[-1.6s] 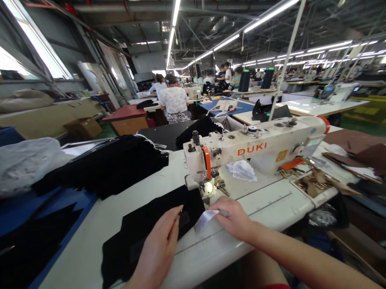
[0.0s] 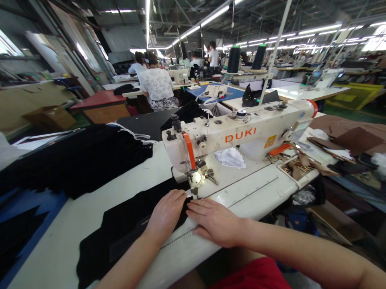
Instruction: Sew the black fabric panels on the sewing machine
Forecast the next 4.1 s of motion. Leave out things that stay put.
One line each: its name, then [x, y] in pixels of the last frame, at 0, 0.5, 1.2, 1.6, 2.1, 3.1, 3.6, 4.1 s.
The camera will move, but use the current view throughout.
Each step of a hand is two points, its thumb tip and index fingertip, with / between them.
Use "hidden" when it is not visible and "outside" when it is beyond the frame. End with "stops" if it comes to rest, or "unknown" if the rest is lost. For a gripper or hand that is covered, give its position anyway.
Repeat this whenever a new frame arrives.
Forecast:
black fabric panel: [130, 225] [131, 224] [133, 223] [134, 220] [143, 206] [146, 201] [123, 229] [51, 259]
white label strip: [188, 193] [187, 194] [179, 195] [178, 195] [179, 185] [178, 181] [179, 197] hidden
left hand: [181, 200]/[189, 198] [182, 200]/[189, 199] [180, 204]/[190, 196] [182, 206]/[191, 195] [186, 194]/[192, 185] [187, 189]/[192, 180] [180, 213]/[183, 195] [88, 256]/[110, 228]
right hand: [193, 233]/[185, 214] [193, 233]/[185, 214] [194, 200]/[192, 199] [193, 197]/[193, 197] [194, 186]/[195, 186] [196, 186]/[196, 188] [198, 191]/[196, 193] [198, 199]/[194, 203]

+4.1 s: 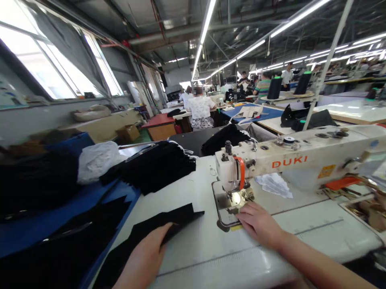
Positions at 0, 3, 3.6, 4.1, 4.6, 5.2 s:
black fabric panel: [148, 233] [170, 145] stops
black fabric panel: [75, 233] [42, 253] [44, 252] [58, 242] [121, 234] [180, 225]
left hand: [155, 242]/[167, 224] [54, 259]/[62, 252] [60, 252]/[60, 259] [80, 232]/[78, 239] unknown
right hand: [240, 218]/[235, 222] [240, 226]/[235, 224] [240, 224]/[236, 222] [240, 224]/[236, 222] [240, 223]/[236, 222] [251, 208]/[246, 210]

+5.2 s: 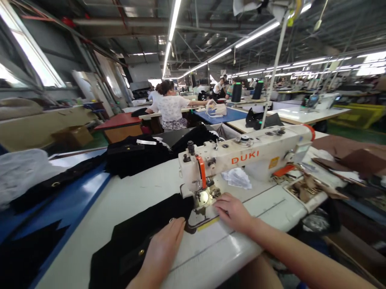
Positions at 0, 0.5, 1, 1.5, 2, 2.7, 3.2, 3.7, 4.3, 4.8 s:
black fabric panel: [139, 242] [149, 231] [147, 235] [148, 240] [147, 236] [150, 235] [149, 233] stops
white label strip: hidden hidden [223, 199] [199, 220] [191, 205] [194, 206] [197, 207] [187, 207] stops
left hand: [182, 229]/[186, 224] [196, 230]/[191, 221] [197, 232]/[191, 222] [191, 227]/[197, 221] [185, 210]/[191, 208] [191, 209]/[193, 213] [193, 213]/[197, 217] [193, 212]/[198, 214] [194, 212]/[200, 211] [196, 212]/[201, 210]
right hand: [218, 206]/[214, 209] [246, 182]/[244, 186] [233, 197]/[232, 200] [195, 216]/[194, 217] [203, 224]/[197, 223] [202, 230]/[196, 226] [203, 231]/[196, 226] [203, 232]/[197, 227] [203, 232]/[197, 227] [203, 213]/[203, 211]

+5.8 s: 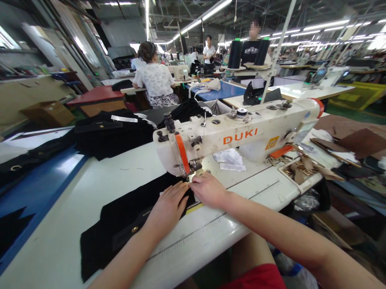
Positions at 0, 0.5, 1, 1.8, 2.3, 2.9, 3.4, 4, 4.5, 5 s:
black fabric panel: [131, 217] [132, 216] [131, 215] [131, 214] [112, 235] [92, 186] stops
white label strip: [175, 187] [175, 187] [174, 186] [175, 182] [173, 193] [127, 167] [128, 157] stops
black fabric panel: outside outside outside outside outside outside outside hidden [99, 262] [123, 241]
left hand: [187, 197]/[189, 187] [187, 196]/[189, 186] [186, 197]/[190, 187] [184, 195]/[189, 184] [175, 206]/[180, 193] [107, 190]/[109, 181] outside outside [171, 223]/[177, 215] [182, 225]/[181, 200]
right hand: [191, 188]/[193, 191] [191, 188]/[193, 190] [192, 189]/[193, 191] [192, 189]/[193, 191] [192, 193]/[192, 196] [192, 200]/[187, 203] [191, 203]/[188, 207] [192, 202]/[189, 207] [197, 198]/[195, 202] [236, 167]/[235, 169]

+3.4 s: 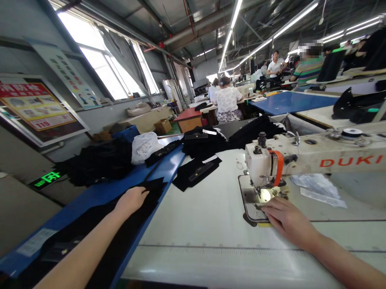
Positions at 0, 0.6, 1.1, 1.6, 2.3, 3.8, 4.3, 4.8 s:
black fabric panel: [136, 201] [135, 171] [213, 218] [222, 213] [221, 206] [219, 209] [220, 214] [220, 214]
white label strip: hidden hidden hidden hidden [312, 175] [317, 173] [273, 213] [252, 214]
left hand: [149, 191]/[147, 196] [127, 168]/[127, 169] [246, 221]/[249, 217] [255, 228]/[253, 205] [255, 224]/[254, 203] [255, 223]/[254, 202] [274, 213]/[271, 209] [250, 212]/[246, 207]
right hand: [267, 211]/[261, 214] [267, 211]/[262, 215] [273, 210]/[270, 213] [327, 193]/[324, 196] [322, 180]/[322, 178] [315, 166]/[315, 172] [279, 220]/[281, 228] [261, 213]/[268, 218]

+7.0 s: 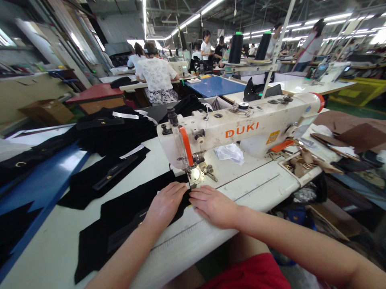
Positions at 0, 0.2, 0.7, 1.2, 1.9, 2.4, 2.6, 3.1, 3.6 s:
black fabric panel: [130, 218] [129, 218] [131, 219] [135, 215] [137, 208] [139, 206] [137, 206] [116, 236] [90, 180]
white label strip: [186, 186] [185, 186] [175, 189] [177, 185] [177, 181] [177, 179] [176, 176] [169, 191] [125, 152]
left hand: [181, 194]/[188, 190] [181, 194]/[189, 190] [184, 199]/[189, 187] [187, 197]/[192, 185] [188, 190]/[192, 180] [187, 189]/[191, 178] [187, 186]/[190, 177] [176, 217]/[174, 191] [52, 210]/[64, 190]
right hand: [193, 210]/[189, 204] [193, 210]/[189, 204] [191, 192]/[192, 190] [192, 186]/[193, 186] [194, 184]/[194, 184] [195, 184]/[194, 184] [195, 182]/[195, 185] [196, 186]/[195, 189] [195, 188]/[192, 192]

